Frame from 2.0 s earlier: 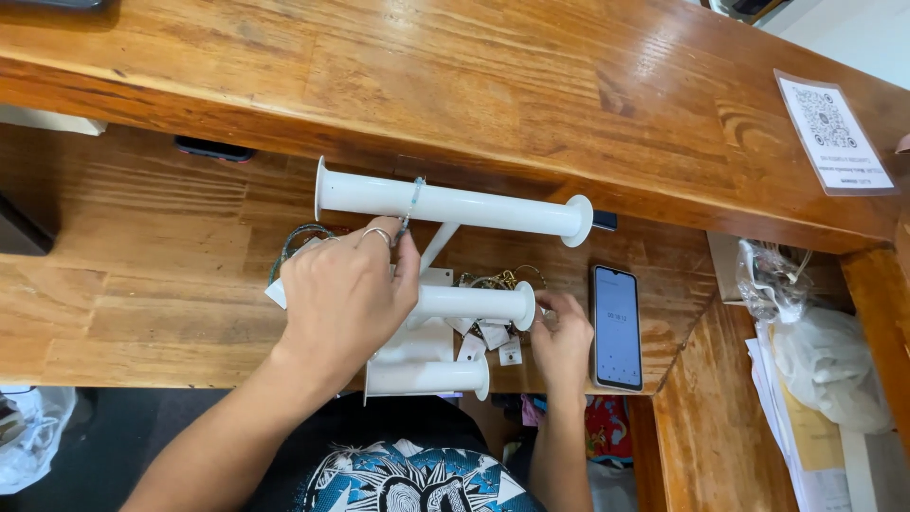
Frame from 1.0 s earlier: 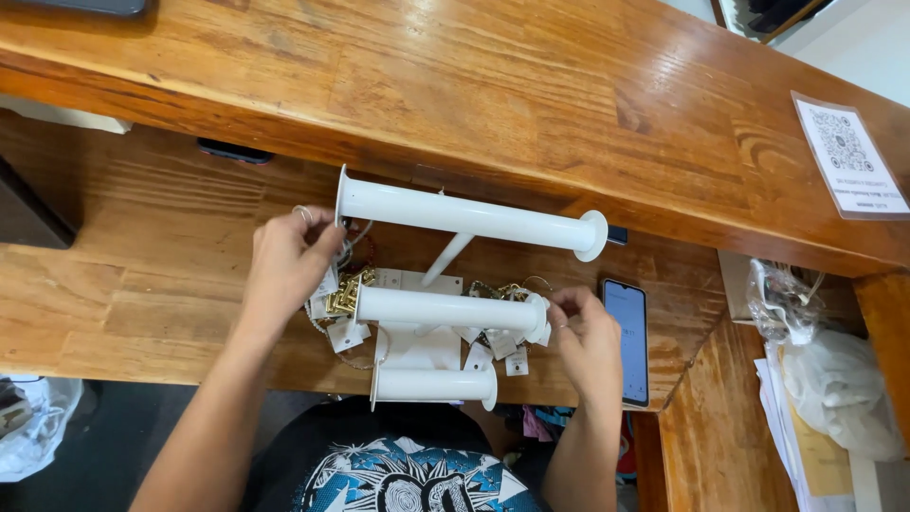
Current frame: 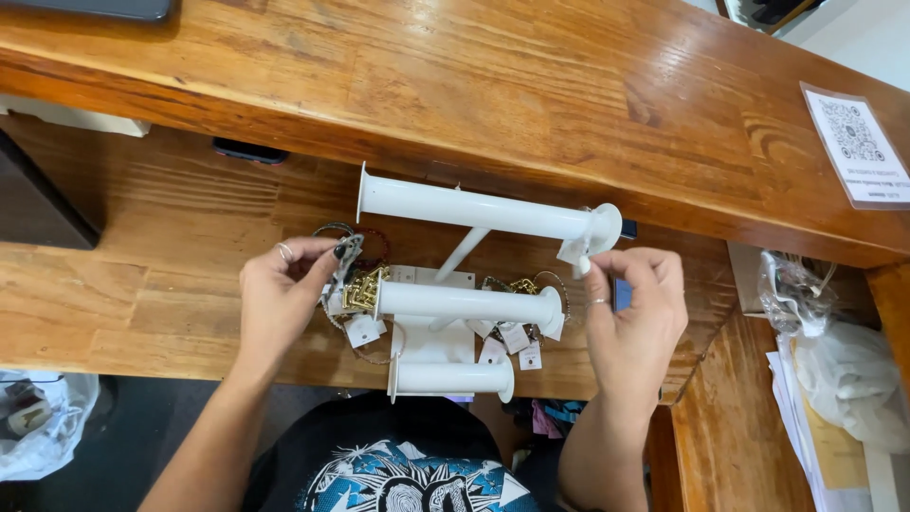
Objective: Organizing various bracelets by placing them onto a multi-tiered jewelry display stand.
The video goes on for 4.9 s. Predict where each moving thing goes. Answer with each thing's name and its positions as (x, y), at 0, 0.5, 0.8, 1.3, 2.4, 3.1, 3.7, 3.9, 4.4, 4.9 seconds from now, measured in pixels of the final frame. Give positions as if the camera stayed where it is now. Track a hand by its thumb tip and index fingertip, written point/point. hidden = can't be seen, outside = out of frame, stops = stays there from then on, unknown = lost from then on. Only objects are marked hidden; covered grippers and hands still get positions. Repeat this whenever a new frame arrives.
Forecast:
light blue and white beaded bracelet: (346, 256) (377, 177) (390, 192) (448, 218) (437, 216) stops
white beaded bracelet: hidden hidden hidden hidden (553, 309) (505, 312) stops
chunky gold bracelet with rectangular plate: (364, 290) (364, 290) (364, 290) (364, 290) (364, 290) (359, 271) (392, 270) (413, 293) (440, 306) (440, 306)
left hand: (339, 254)/(343, 245) (356, 158)/(359, 152) (377, 206)/(387, 193) (437, 252)/(434, 247) (354, 290)/(347, 276) (344, 280)/(343, 272) (372, 303)/(377, 282) (397, 329)/(400, 296) (412, 337)/(405, 305) (331, 401)/(341, 391)
right hand: (589, 262)/(594, 262) (565, 320)/(569, 314) (573, 330)/(575, 322) (530, 327)/(531, 308) (574, 302)/(569, 300) (534, 354)/(535, 342) (543, 346)/(544, 341) (558, 347)/(557, 345) (527, 326)/(536, 326) (535, 320)/(533, 309)

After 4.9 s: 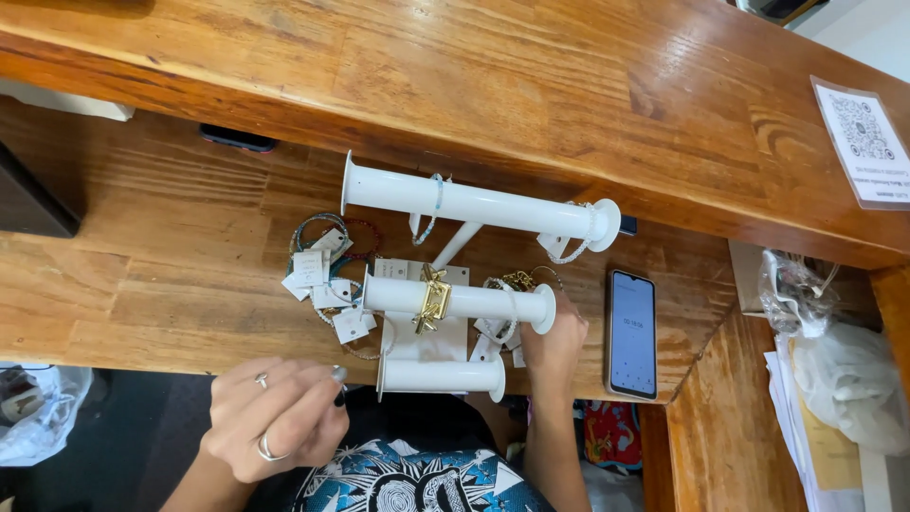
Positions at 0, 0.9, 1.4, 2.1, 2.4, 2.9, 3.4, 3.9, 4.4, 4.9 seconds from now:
thin pale green beaded bracelet: hidden hidden hidden (381, 289) (396, 302) (416, 300) stops
gold link bracelet: (520, 280) (520, 280) (520, 280) (520, 280) (520, 280) (520, 280) (542, 276) (537, 301) (529, 309) (529, 309)
left hand: (322, 396)/(333, 386) (290, 254)/(287, 234) (286, 235)/(311, 225) (356, 283)/(364, 272) (366, 329)/(371, 312) (377, 340)/(376, 326) (294, 280)/(297, 266) (328, 284)/(322, 262) (304, 225)/(307, 214) (273, 213)/(286, 204)
right hand: (533, 314)/(532, 302) (547, 337)/(551, 327) (525, 363)/(527, 349) (537, 372)/(542, 365) (582, 334)/(580, 331) (536, 313)/(520, 295) (562, 271)/(564, 268) (555, 304)/(553, 278) (548, 342)/(551, 324) (589, 336)/(601, 321)

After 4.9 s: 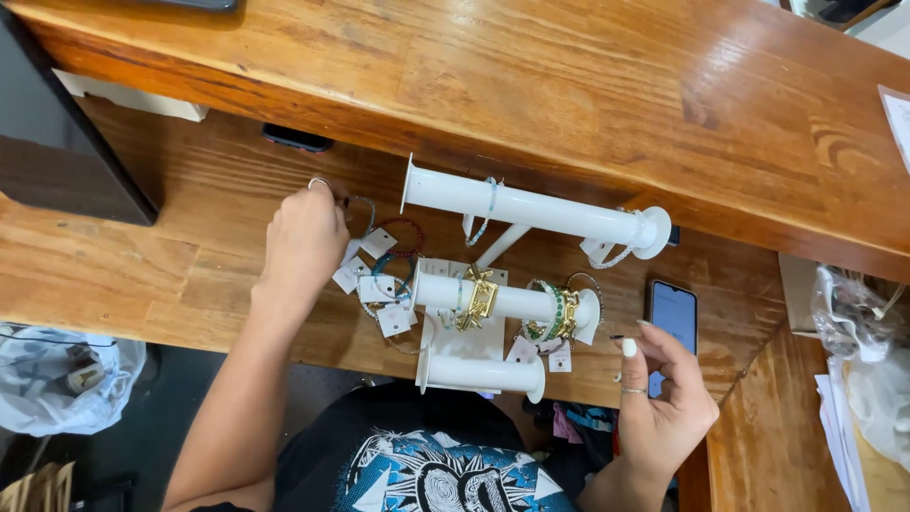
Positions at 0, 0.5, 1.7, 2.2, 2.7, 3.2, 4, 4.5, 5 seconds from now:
sky blue beaded bracelet: (353, 218) (414, 169) (457, 200) stops
silver and pearl beaded bracelet: hidden hidden (584, 292) (659, 212) (649, 234) (616, 234) stops
red beaded bracelet: (404, 236) (404, 236) (404, 236) (404, 236) (404, 236) (404, 236) (373, 223) (347, 213) (412, 254)
left hand: (326, 209)/(337, 202) (383, 161)/(398, 154) (397, 276)/(392, 269) (388, 282)/(387, 273) (355, 243)/(356, 233) (376, 258)/(374, 226) (363, 223)/(369, 208) (322, 220)/(312, 205) (388, 255)/(374, 234)
right hand: (631, 343)/(643, 329) (625, 341)/(638, 325) (597, 309)/(595, 305) (688, 224)/(695, 230) (638, 259)/(641, 261) (608, 279)/(613, 273) (603, 337)/(605, 329) (569, 349)/(561, 309) (591, 340)/(567, 306)

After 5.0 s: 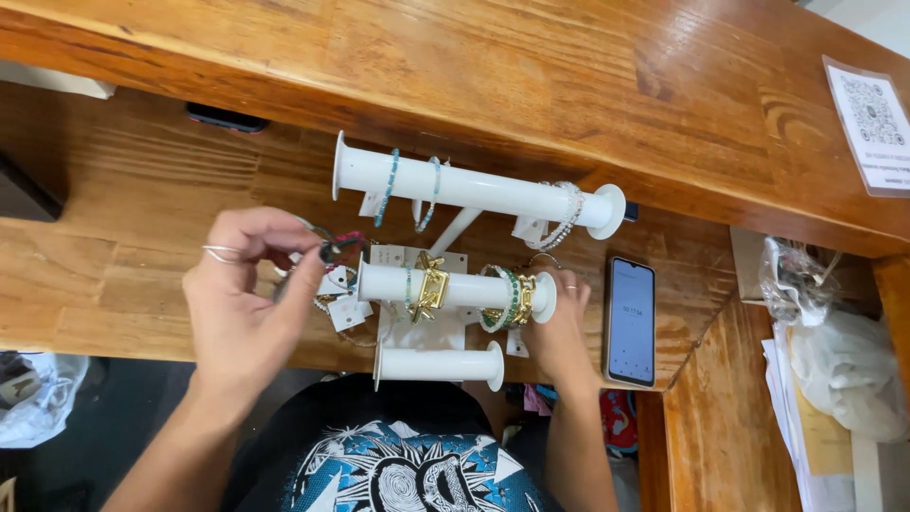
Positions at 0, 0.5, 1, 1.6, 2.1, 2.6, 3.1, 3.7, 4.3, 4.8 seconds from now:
red beaded bracelet: (346, 250) (371, 274) (384, 278) (391, 287) stops
pale lilac beaded bracelet: hidden (548, 287) (542, 288) (533, 305) stops
thin black bracelet: hidden hidden hidden hidden hidden hidden (546, 281) (528, 419) (490, 376) (475, 370)
turquoise beaded bracelet: hidden hidden hidden hidden hidden hidden hidden (289, 296) (345, 344) (403, 377)
left hand: (320, 251)/(300, 230) (378, 298)/(379, 286) (383, 285)/(389, 283) (335, 287)/(327, 236) (309, 277)/(298, 251) (339, 262)/(328, 249) (333, 240)/(329, 239) (284, 271)/(300, 286) (322, 343)/(333, 347) (393, 409)/(392, 410)
right hand: (547, 324)/(523, 291) (570, 298)/(571, 298) (544, 311)/(554, 315) (587, 297)/(579, 279) (495, 296)/(506, 275) (505, 289)/(507, 267) (551, 286)/(558, 266) (574, 432)/(570, 422) (513, 342)/(507, 325) (508, 326)/(504, 324)

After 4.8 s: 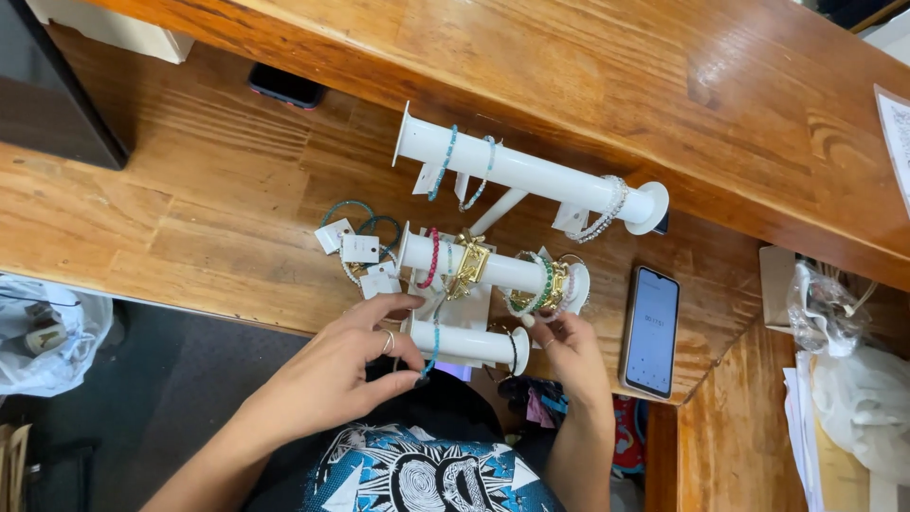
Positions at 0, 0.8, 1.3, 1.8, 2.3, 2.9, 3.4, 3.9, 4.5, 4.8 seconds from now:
yellow and black beaded bracelet: hidden hidden (526, 343) (504, 347) (484, 346) stops
dark teal beaded bracelet: (380, 233) (380, 233) (380, 233) (380, 233) (353, 232) (379, 323) (414, 334) (417, 331) (424, 341) (416, 345)
thin olive and gold beaded bracelet: (572, 272) (572, 272) (572, 272) (572, 272) (572, 272) (572, 272) (572, 272) (572, 272) (590, 283) (602, 287)
left hand: (418, 380)/(416, 382) (384, 370)/(408, 343) (339, 289)/(352, 272) (355, 254)/(361, 224) (361, 242)/(367, 210) (351, 341)/(368, 299) (395, 395)/(407, 367) (405, 399)/(416, 369) (414, 345)/(426, 311) (409, 343)/(415, 299)
right hand: (530, 321)/(525, 319) (532, 317)/(527, 305) (545, 350)/(541, 351) (517, 368)/(517, 362) (516, 369)/(518, 356) (519, 384)/(520, 374) (611, 324)/(611, 326) (563, 290)/(566, 284) (620, 300)/(616, 299) (609, 307)/(607, 307)

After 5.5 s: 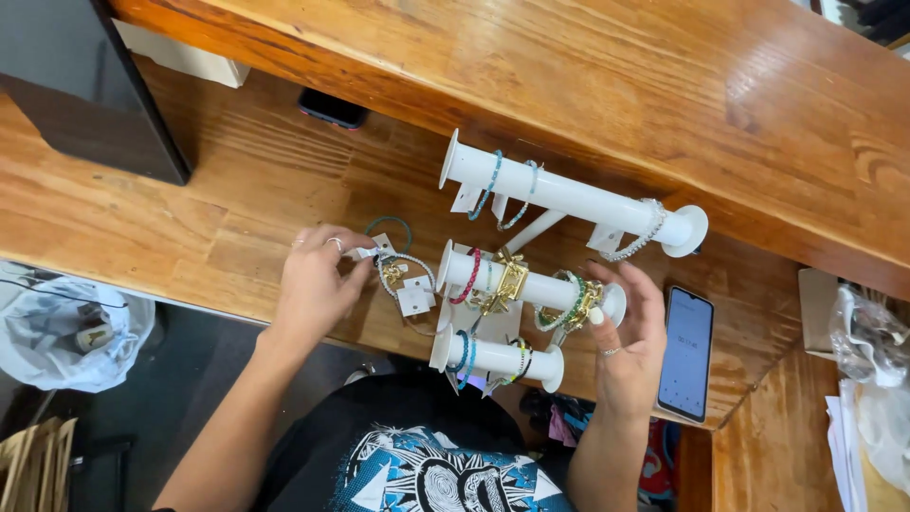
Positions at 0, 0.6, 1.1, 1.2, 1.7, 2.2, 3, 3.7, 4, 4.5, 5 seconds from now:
chunky gold bracelet with rectangular plate: (509, 282) (509, 282) (509, 282) (509, 282) (509, 282) (505, 274) (529, 284) stops
white pearl bracelet: (407, 274) (414, 271) (376, 259) (389, 242) (448, 267) stops
pale pink beaded bracelet: (422, 316) (422, 316) (422, 316) (422, 316) hidden hidden (402, 301) (404, 294) (542, 422) (729, 320) (686, 219)
left hand: (367, 259)/(373, 246) (398, 256)/(399, 259) (373, 248)/(392, 250) (384, 248)/(399, 249) (455, 270)/(474, 250) (454, 293)/(449, 226) (407, 302)/(396, 277) (391, 331)/(390, 311) (533, 425)/(543, 403) (370, 267)/(369, 247) (387, 281)/(386, 236)
right hand: (594, 310)/(625, 264) (584, 319)/(608, 266) (632, 332)/(656, 289) (639, 341)/(669, 299) (613, 359)/(651, 332) (495, 310)/(507, 285) (599, 338)/(606, 320) (602, 364)/(625, 335) (569, 425)/(551, 402) (752, 335)/(773, 333) (707, 204)/(729, 196)

